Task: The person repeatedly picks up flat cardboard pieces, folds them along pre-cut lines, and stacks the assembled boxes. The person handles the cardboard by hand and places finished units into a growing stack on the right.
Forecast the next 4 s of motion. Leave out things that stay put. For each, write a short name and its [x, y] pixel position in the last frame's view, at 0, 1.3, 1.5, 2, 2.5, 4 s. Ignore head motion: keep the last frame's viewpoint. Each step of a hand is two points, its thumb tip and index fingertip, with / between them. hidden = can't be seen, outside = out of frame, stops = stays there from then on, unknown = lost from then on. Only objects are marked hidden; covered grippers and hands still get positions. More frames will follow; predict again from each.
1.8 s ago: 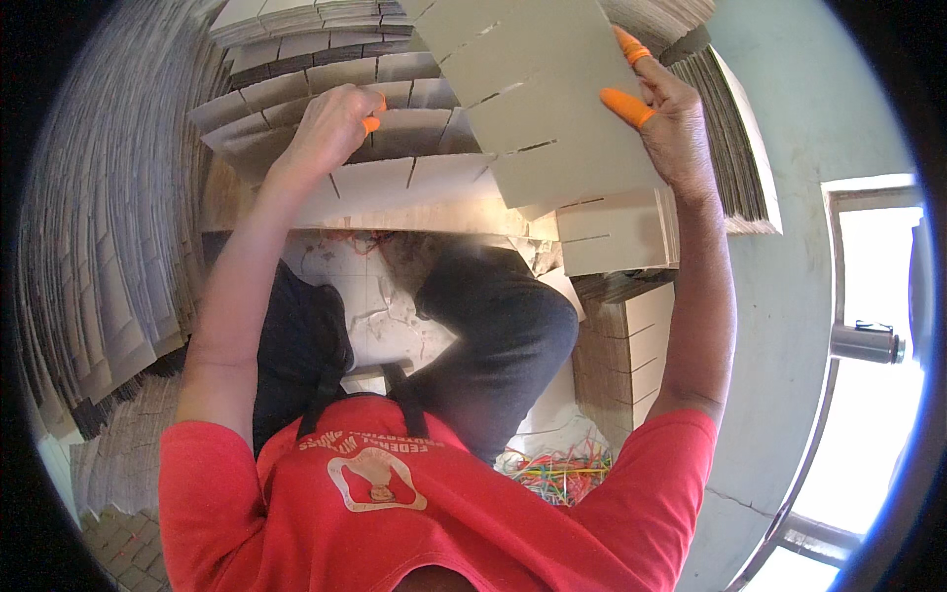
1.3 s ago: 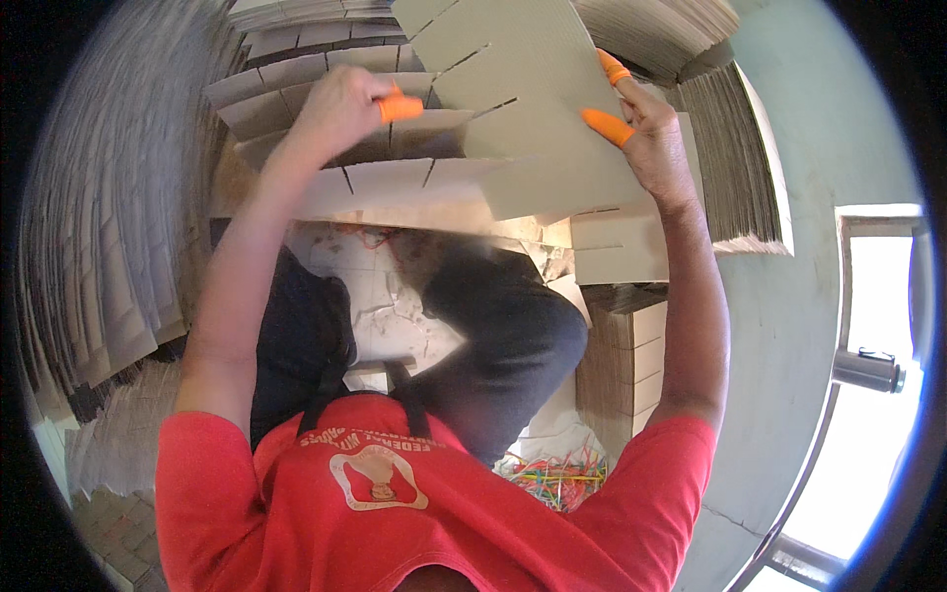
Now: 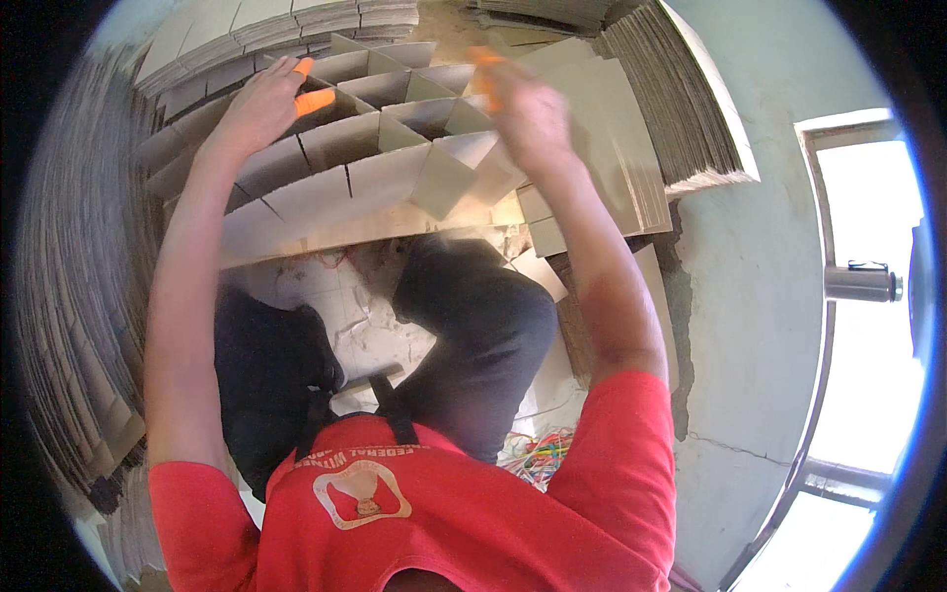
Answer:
cardboard partition grid: [348, 148] [311, 149] [312, 150] [307, 152] [311, 147] [345, 142]
short slotted cardboard sheet: [584, 141] [352, 99] [336, 102] [314, 110] [296, 119] [326, 159]
left hand: [309, 90]/[303, 58] [295, 203]/[292, 192] [295, 201]/[292, 193] [295, 200]/[295, 192] [291, 196]/[294, 194] [294, 194]/[290, 181]
right hand: [486, 95]/[479, 69] [465, 67]/outside [432, 56]/outside [424, 77]/[404, 9] [397, 87]/[380, 29] [333, 148]/[297, 123]

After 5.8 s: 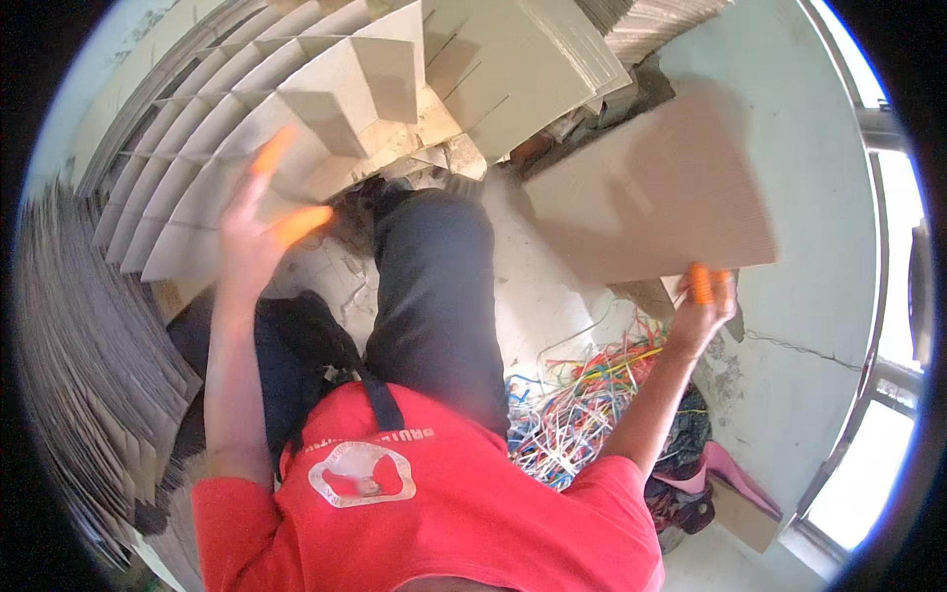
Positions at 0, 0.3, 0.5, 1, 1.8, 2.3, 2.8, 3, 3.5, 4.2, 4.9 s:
cardboard partition grid: [259, 133] [259, 133] [259, 133] [249, 140] [258, 156] [255, 157] [303, 106] [303, 101] [274, 110] [314, 127] hidden
short slotted cardboard sheet: [658, 192] [521, 54] [273, 58] [116, 157] [110, 183] [114, 181] [137, 196] [130, 201] [154, 172] hidden hidden
left hand: [303, 204]/[271, 138] [338, 138]/[315, 62] [219, 157]/[226, 136] [146, 249]/[133, 239] [176, 243]/[173, 236] [181, 242]/[174, 236] [184, 238]/[176, 232] [183, 234]/[176, 231] [184, 234]/[145, 214] [191, 150]/[193, 137] unknown
right hand: [683, 268]/[684, 260] [736, 47]/[725, 16] outside [172, 122]/[131, 60] [147, 146]/[97, 108] [160, 147]/[115, 107] [184, 174]/[127, 160] [177, 180]/[130, 168] [197, 191]/[170, 159] [210, 156]/[199, 100] [439, 96]/[408, 77]

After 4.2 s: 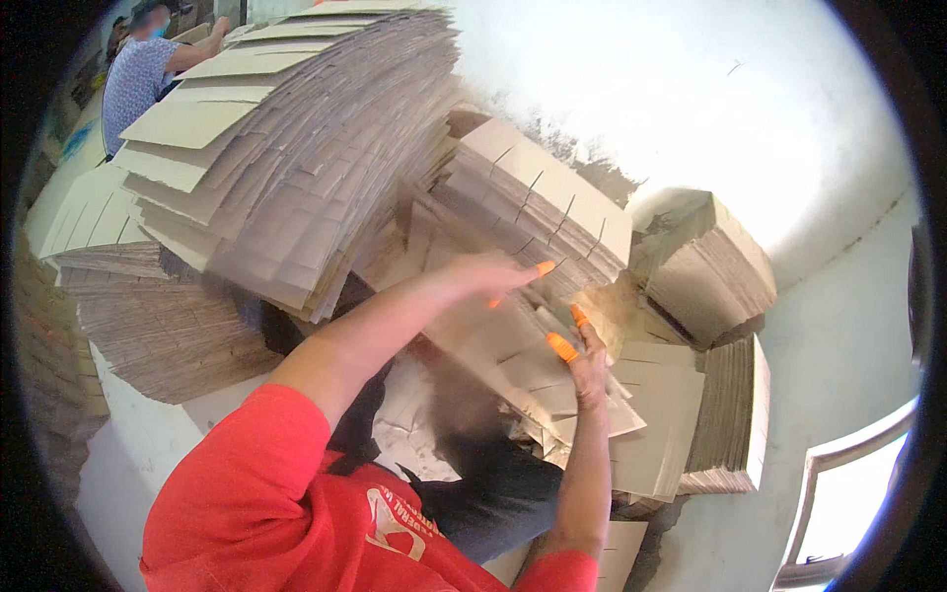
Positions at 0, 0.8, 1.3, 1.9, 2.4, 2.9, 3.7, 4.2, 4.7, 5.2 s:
cardboard partition grid: [511, 337] [363, 7] hidden hidden hidden hidden hidden hidden hidden hidden
short slotted cardboard sheet: [651, 422] [651, 422] [647, 433] [644, 429] [707, 373] [665, 330] [683, 334] [669, 356] [617, 321] [661, 336]
long slotted cardboard strip: [545, 185] [545, 185] [545, 185] [545, 185] [566, 197] [556, 201] [544, 245] [523, 329] [537, 322] [533, 314]
long slotted cardboard strip: hidden hidden hidden hidden hidden hidden [599, 219] [599, 219] [595, 215] [578, 228]
left hand: [523, 284]/[523, 274] [644, 52]/[633, 50] [379, 20]/[379, 13] [552, 175]/[553, 162] [584, 231]/[596, 212] [577, 220]/[583, 217] [577, 301]/[585, 296] [590, 317]/[611, 286] [565, 216]/[580, 212] [585, 248]/[604, 242]
right hand: [556, 334]/[581, 305] [634, 452]/[632, 432] [660, 489]/[676, 484] [674, 466]/[688, 454] [667, 420]/[667, 424] [644, 357]/[642, 352] [636, 360]/[636, 350] [610, 375]/[614, 375] [600, 351]/[605, 338] [604, 365]/[607, 355]

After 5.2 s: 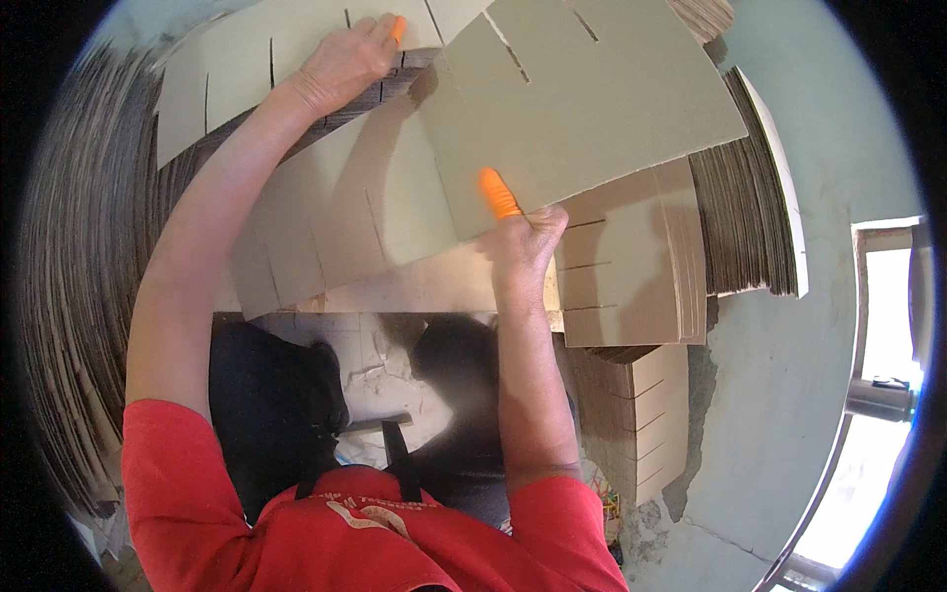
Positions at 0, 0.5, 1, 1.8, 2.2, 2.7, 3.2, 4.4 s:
short slotted cardboard sheet: [570, 104] [568, 91] [551, 106] [523, 110] [533, 111] [521, 108] [522, 110] [526, 88]
long slotted cardboard strip: [340, 215] [365, 242] hidden hidden hidden hidden hidden hidden
long slotted cardboard strip: [296, 59] [306, 108] [342, 207] [339, 215] [337, 217] [348, 254] hidden hidden
long slotted cardboard strip: hidden [284, 35] [284, 35] [273, 50] [275, 74] [297, 126] [351, 203] [312, 306]
long slotted cardboard strip: hidden hidden hidden hidden hidden [280, 44] [280, 44] [291, 116]
left hand: [365, 58]/[389, 29] [395, 141]/[405, 125] [387, 71]/[376, 28] [347, 34]/[357, 22] [379, 57]/[406, 36] [405, 166]/[415, 151] [367, 58]/[366, 21] [411, 137]/[434, 110]
right hand: [498, 203]/[491, 188] [517, 197]/[509, 185] [527, 204]/[510, 175] [491, 198]/[487, 192] [500, 206]/[488, 194] [510, 190]/[507, 180] [510, 210]/[515, 186] [507, 173]/[596, 119]

